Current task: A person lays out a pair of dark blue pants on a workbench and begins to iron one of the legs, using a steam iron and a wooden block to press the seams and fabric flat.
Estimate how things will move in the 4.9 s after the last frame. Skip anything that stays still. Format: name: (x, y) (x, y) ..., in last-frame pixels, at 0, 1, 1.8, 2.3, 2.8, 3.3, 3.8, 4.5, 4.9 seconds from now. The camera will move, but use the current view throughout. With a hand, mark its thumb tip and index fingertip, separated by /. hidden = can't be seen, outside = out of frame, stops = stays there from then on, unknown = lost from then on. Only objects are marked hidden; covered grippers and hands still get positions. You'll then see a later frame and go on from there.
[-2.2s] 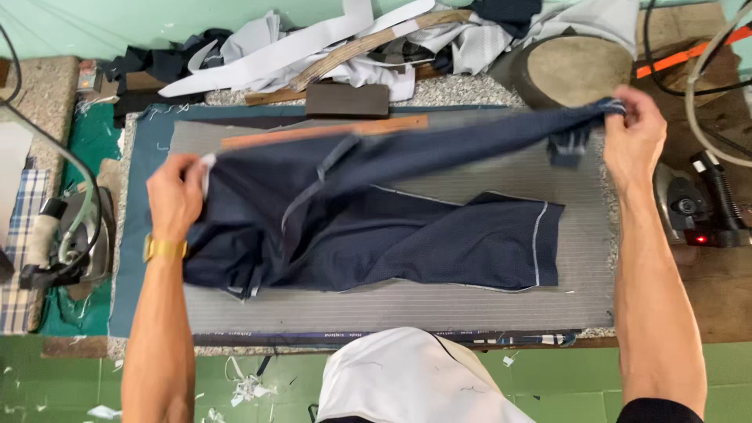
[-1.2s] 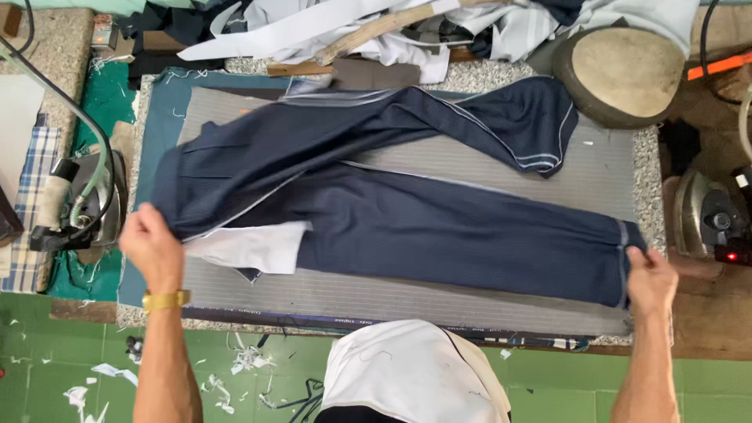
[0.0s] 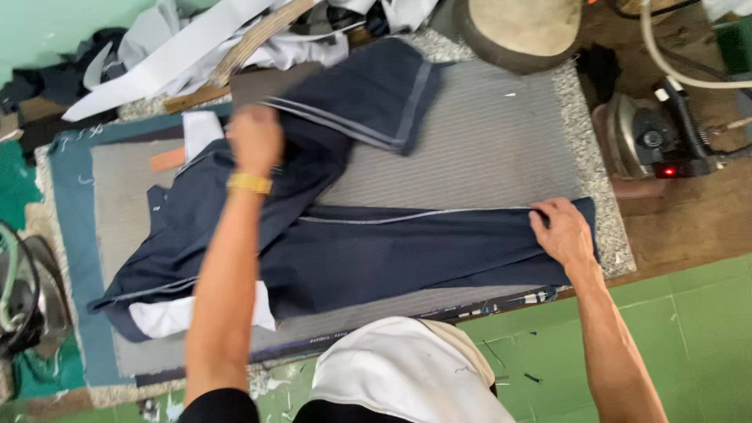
dark blue pants: (311, 223) (294, 246) (187, 162) (275, 208) (276, 204) (278, 208) (282, 207) stops
left hand: (267, 112)/(266, 120) (271, 219)/(276, 217) outside (258, 289)/(257, 284) (300, 253)/(302, 237) (351, 236)/(357, 225) (373, 247)/(377, 234) (359, 250)/(363, 239) (362, 251)/(365, 239)
right hand: (532, 215)/(532, 209) (559, 224)/(555, 213) (497, 104)/(477, 92) (521, 198)/(512, 186) (519, 198)/(510, 187) (514, 206)/(505, 193) stops

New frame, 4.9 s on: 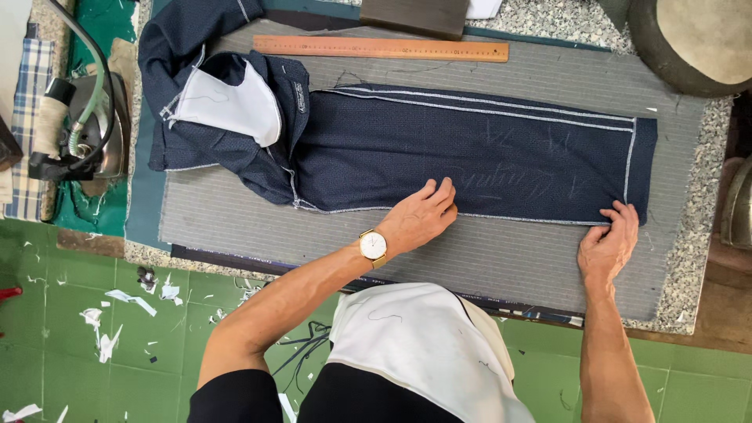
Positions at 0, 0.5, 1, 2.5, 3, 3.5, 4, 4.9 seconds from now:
dark blue pants: (376, 141) (377, 141) (376, 142) (377, 142) (376, 142) (369, 141) (353, 141) (385, 101)
left hand: (445, 213)/(451, 203) (446, 216)/(454, 204) (445, 214)/(452, 205) (444, 218)/(451, 207) (444, 217)/(451, 207) (378, 219)/(386, 206) (303, 205)/(306, 195) (236, 125)/(241, 118)
right hand: (609, 231)/(603, 212) (608, 231)/(604, 212) (609, 230)/(603, 212) (608, 231)/(603, 211) (608, 230)/(604, 211) (614, 227)/(605, 211) (614, 224)/(611, 210) (736, 156)/(724, 123)

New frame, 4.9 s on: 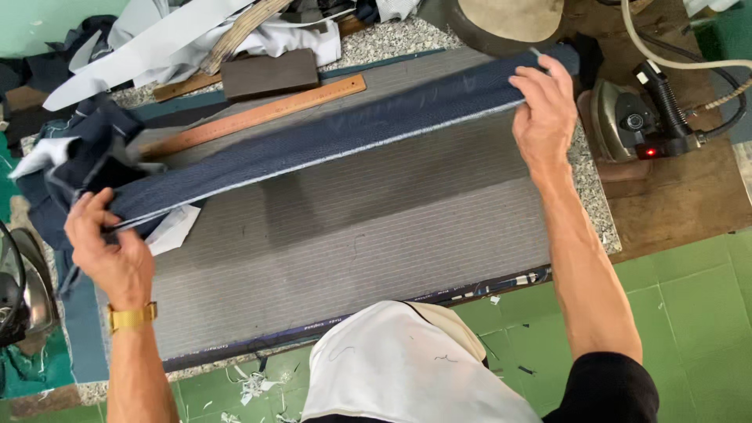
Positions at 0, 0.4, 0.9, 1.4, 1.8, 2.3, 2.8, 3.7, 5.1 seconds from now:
dark blue pants: (259, 159) (259, 198) (262, 218) (259, 215) (261, 215) (269, 214) stops
steam iron with black handle: (635, 120) (635, 120) (635, 120) (635, 120) (635, 120) (635, 120) (632, 127) (472, 216) (485, 234)
left hand: (115, 233)/(116, 226) (228, 277)/(229, 272) (249, 303)/(247, 294) (354, 229)/(343, 201) (388, 223)/(376, 193) (402, 223)/(394, 195) (402, 223)/(394, 193) (309, 250)/(297, 227) (272, 298)/(264, 282)
right hand: (536, 98)/(512, 78) (498, 187)/(488, 176) (499, 214)/(489, 204) (418, 211)/(425, 181) (423, 215)/(426, 187) (607, 121)/(639, 85) (627, 92)/(637, 92) (418, 235)/(433, 207) (432, 225)/(450, 216)

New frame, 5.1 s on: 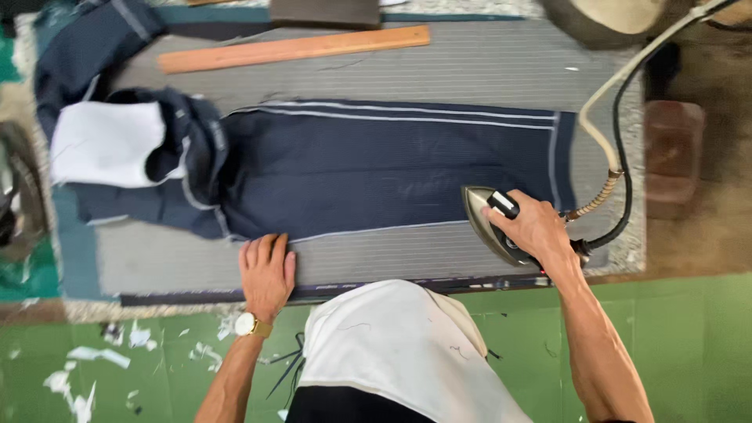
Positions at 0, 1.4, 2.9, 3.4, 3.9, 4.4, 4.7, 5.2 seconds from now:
dark blue pants: (294, 159) (289, 179) (289, 179) (289, 179) (272, 168) (284, 166) (283, 169) (287, 163)
steam iron with black handle: (511, 227) (432, 219) outside (706, 140) (694, 136) (694, 145) stops
dark wooden block: (325, 12) (329, 6) (407, 142) (395, 74) stops
left hand: (293, 253)/(286, 236) (320, 50)/outside (396, 171)/(389, 121) (393, 107)/(382, 79) (297, 207)/(265, 187) (275, 225)/(236, 202) (272, 226)/(235, 203) (329, 179)/(323, 154)
right hand: (484, 213)/(502, 206) (397, 249)/(407, 232) (738, 181)/outside (693, 108)/(704, 113) (667, 153)/(742, 107) (670, 156)/(750, 107) (665, 135)/(743, 107) (540, 162)/(565, 158)

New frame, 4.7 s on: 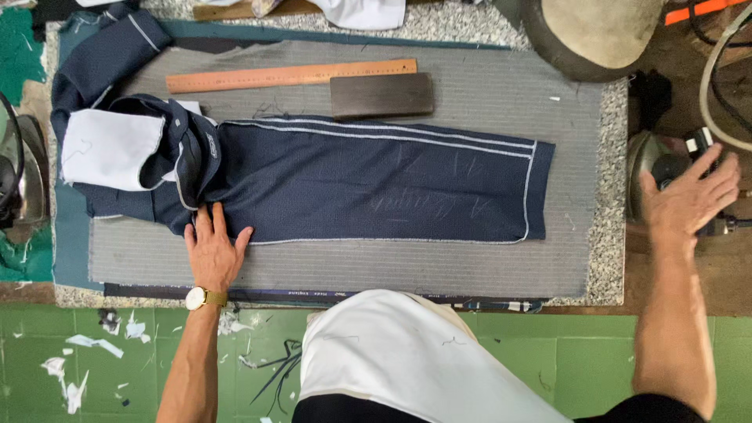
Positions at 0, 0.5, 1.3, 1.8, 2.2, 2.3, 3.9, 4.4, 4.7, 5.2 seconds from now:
dark blue pants: (276, 176) (277, 171) (276, 171) (276, 171) (276, 171) (276, 171) (299, 173) (287, 175) (278, 169) (285, 175)
steam iron with black handle: (667, 179) (667, 179) (667, 179) (667, 179) (667, 179) (667, 179) (612, 259) (308, 243) (297, 237) (428, 240)
left hand: (250, 229)/(217, 204) (308, 188)/(305, 165) (346, 208)/(339, 170) (377, 230)/(379, 193) (392, 223)/(392, 187) (391, 222)/(389, 187) (227, 236)/(237, 255) (239, 238)/(242, 251) (191, 243)/(205, 256) (370, 124)/(355, 74)
right hand: (644, 171)/(720, 148) (522, 188)/(549, 187) (437, 217)/(450, 189) (418, 227)/(435, 197) (414, 217)/(433, 188) (416, 219)/(434, 188) (609, 237)/(625, 253) (279, 265)/(304, 244) (265, 259)/(281, 241) (390, 249)/(413, 240)

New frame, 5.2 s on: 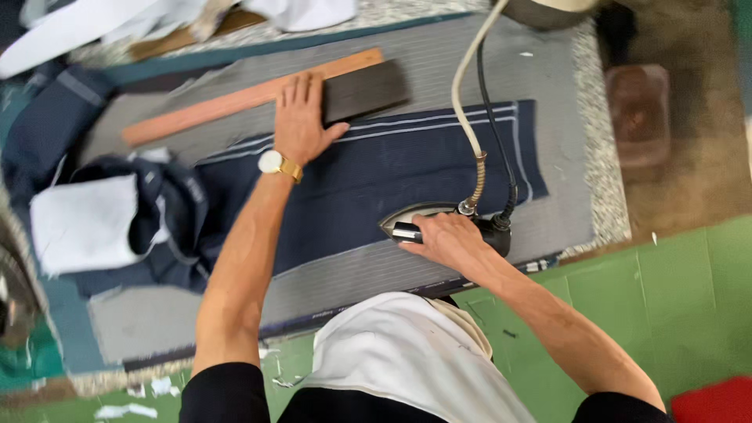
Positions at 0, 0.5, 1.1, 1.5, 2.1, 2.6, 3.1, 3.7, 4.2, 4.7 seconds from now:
dark blue pants: (259, 200) (259, 200) (259, 200) (259, 200) (259, 200) (259, 200) (300, 195) (300, 208) (296, 231) (300, 211)
steam iron with black handle: (444, 229) (519, 233) (551, 246) (662, 227) (658, 117) (633, 120) stops
dark wooden block: (355, 92) (351, 156) (400, 228) (464, 215) (467, 215) (415, 81) (409, 78) stops
left hand: (349, 123)/(320, 76) (350, 192)/(324, 138) (393, 255)/(390, 211) (453, 238)/(456, 191) (460, 235)/(462, 191) (407, 96)/(411, 84) (194, 311)/(215, 306) (31, 337)/(35, 327) (114, 178)/(133, 197) (114, 312)/(84, 311)
right hand: (403, 245)/(423, 229) (483, 230)/(504, 231) (512, 236)/(530, 240) (619, 213)/(638, 223) (658, 73)/(670, 103) (585, 139)/(592, 128) (531, 186)/(545, 179) (641, 142)/(617, 164) (600, 163)/(595, 173) (550, 192)/(560, 212)

